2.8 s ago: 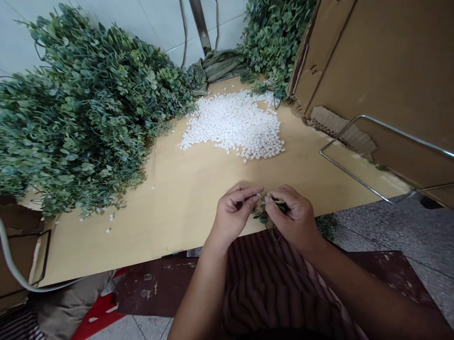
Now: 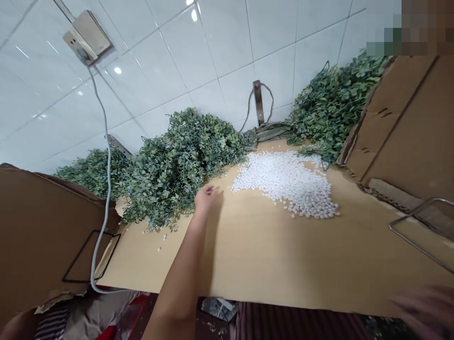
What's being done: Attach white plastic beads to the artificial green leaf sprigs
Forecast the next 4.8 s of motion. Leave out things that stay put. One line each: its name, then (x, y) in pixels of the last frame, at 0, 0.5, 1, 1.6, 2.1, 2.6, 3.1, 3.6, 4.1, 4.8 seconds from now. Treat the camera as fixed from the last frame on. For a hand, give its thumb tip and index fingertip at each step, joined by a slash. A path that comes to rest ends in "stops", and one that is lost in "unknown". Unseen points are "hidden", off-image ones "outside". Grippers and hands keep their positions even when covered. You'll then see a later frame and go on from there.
green artificial leaf sprig: hidden (217, 170) (235, 185) (310, 246) (309, 252) (316, 252) (320, 257) (312, 268) (311, 265) (313, 263)
small white plastic bead: hidden hidden hidden hidden hidden hidden (285, 222) (300, 239) (305, 244) (306, 244)
left hand: (220, 187)/(217, 186) (217, 166)/(214, 166) (235, 182)/(232, 182) (288, 238)/(291, 223) (297, 244)/(300, 235) (277, 207)/(282, 205) (290, 218)/(288, 222) (306, 241)/(304, 233) (315, 247)/(305, 239) (314, 246)/(306, 240)

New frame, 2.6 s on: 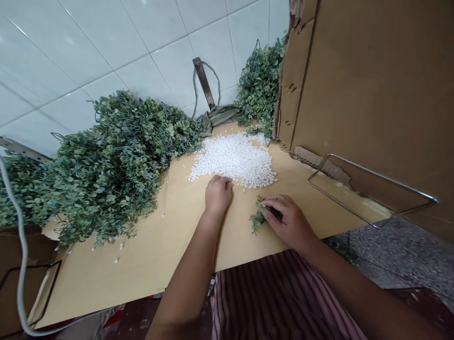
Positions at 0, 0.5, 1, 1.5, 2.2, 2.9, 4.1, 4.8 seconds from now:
green artificial leaf sprig: (260, 215) (263, 218) (256, 228) stops
small white plastic bead: hidden (235, 197) (247, 208) (250, 211) stops
left hand: (231, 186)/(235, 183) (238, 192)/(239, 197) (250, 208)/(250, 202) (255, 211)/(251, 207) (255, 211)/(252, 208) (255, 212)/(251, 209) (257, 212)/(253, 212) (255, 210)/(252, 214)
right hand: (265, 208)/(260, 207) (266, 208)/(263, 211) (255, 215)/(256, 224) (258, 215)/(260, 223) (258, 216)/(262, 225) stops

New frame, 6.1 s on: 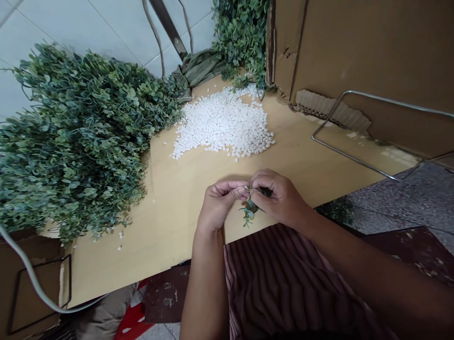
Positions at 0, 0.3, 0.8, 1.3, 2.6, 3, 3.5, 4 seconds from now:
green artificial leaf sprig: (252, 204) (252, 204) (252, 205) (252, 206) (251, 204) (250, 200) (255, 205) (262, 191)
small white plastic bead: (246, 188) (246, 188) (248, 191) (248, 192) (246, 184) (249, 181) (296, 226) (279, 230)
left hand: (250, 189)/(247, 185) (250, 189)/(247, 187) (252, 192)/(248, 189) (255, 193)/(249, 192) (242, 190)/(240, 184) (248, 214)/(248, 201) (244, 206)/(252, 195) (247, 177)/(244, 173)
right hand: (254, 190)/(262, 200) (255, 191)/(261, 201) (256, 192)/(263, 201) (256, 193)/(263, 203) (251, 187)/(254, 196) (254, 185)/(253, 190) (255, 202)/(251, 196) (255, 191)/(254, 194)

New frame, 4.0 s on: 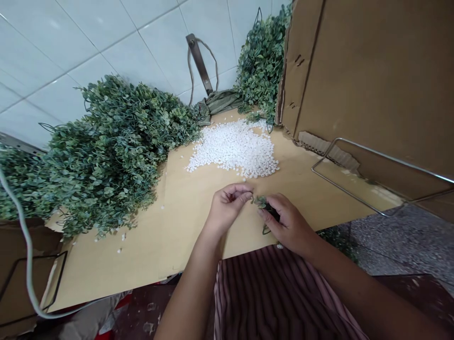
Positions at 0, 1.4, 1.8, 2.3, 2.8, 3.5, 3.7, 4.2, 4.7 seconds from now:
left hand: (254, 195)/(252, 191) (251, 203)/(246, 199) (251, 202)/(246, 199) (250, 200)/(247, 200) (251, 201)/(247, 200) (253, 203)/(248, 201) (254, 203)/(250, 201) (257, 204)/(252, 205) (259, 203)/(254, 203)

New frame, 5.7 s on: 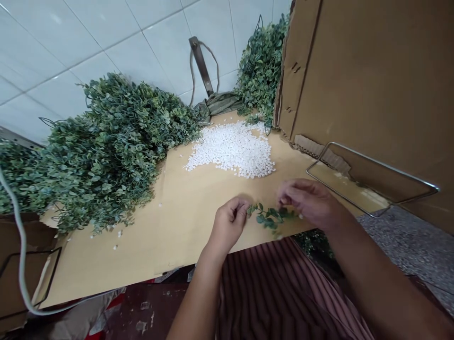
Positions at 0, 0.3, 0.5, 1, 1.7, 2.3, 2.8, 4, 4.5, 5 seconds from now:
green artificial leaf sprig: (270, 216) (262, 216) (264, 216) (260, 212) (264, 219) (265, 221) (265, 224) hidden hidden hidden
green artificial leaf sprig: hidden hidden hidden hidden hidden hidden hidden hidden (128, 189) (222, 206)
small white plastic bead: hidden hidden hidden (235, 175) (251, 200) (253, 204) (255, 206) hidden hidden hidden
left hand: (247, 207)/(251, 211) (247, 203)/(252, 204) (251, 202)/(254, 202) (234, 176)/(239, 174) (258, 202)/(253, 198) (257, 205)/(252, 201) (259, 207)/(254, 205) (191, 193)/(192, 192) (137, 189)/(131, 187) (218, 215)/(219, 191)
right hand: (283, 195)/(285, 208) (255, 213)/(251, 212) (256, 208)/(254, 213) (258, 199)/(253, 200) (259, 203)/(261, 213) (261, 205)/(263, 216) (260, 208)/(263, 219) unknown

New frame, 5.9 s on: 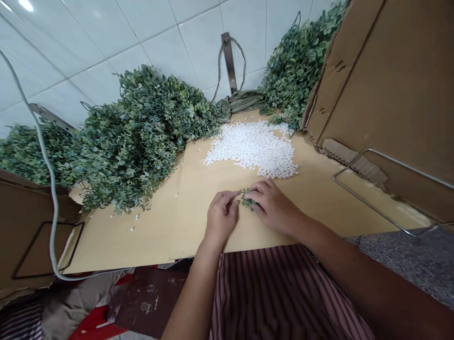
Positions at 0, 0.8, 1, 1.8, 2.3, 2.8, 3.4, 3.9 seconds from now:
green artificial leaf sprig: (248, 200) (259, 189) (256, 187) (268, 186) (268, 184) (263, 185) (266, 190) (262, 180)
left hand: (235, 202)/(240, 194) (238, 208)/(245, 201) (237, 209)/(243, 203) (237, 200)/(244, 199) (239, 201)/(245, 197) (234, 166)/(238, 163) (231, 159)/(232, 161) (249, 162)/(248, 162)
right hand: (253, 202)/(244, 202) (263, 180)/(257, 184) (256, 176)/(255, 181) (273, 171)/(270, 180) (270, 172)/(270, 181) (262, 176)/(265, 185) (267, 181)/(266, 185) (263, 173)/(263, 179)

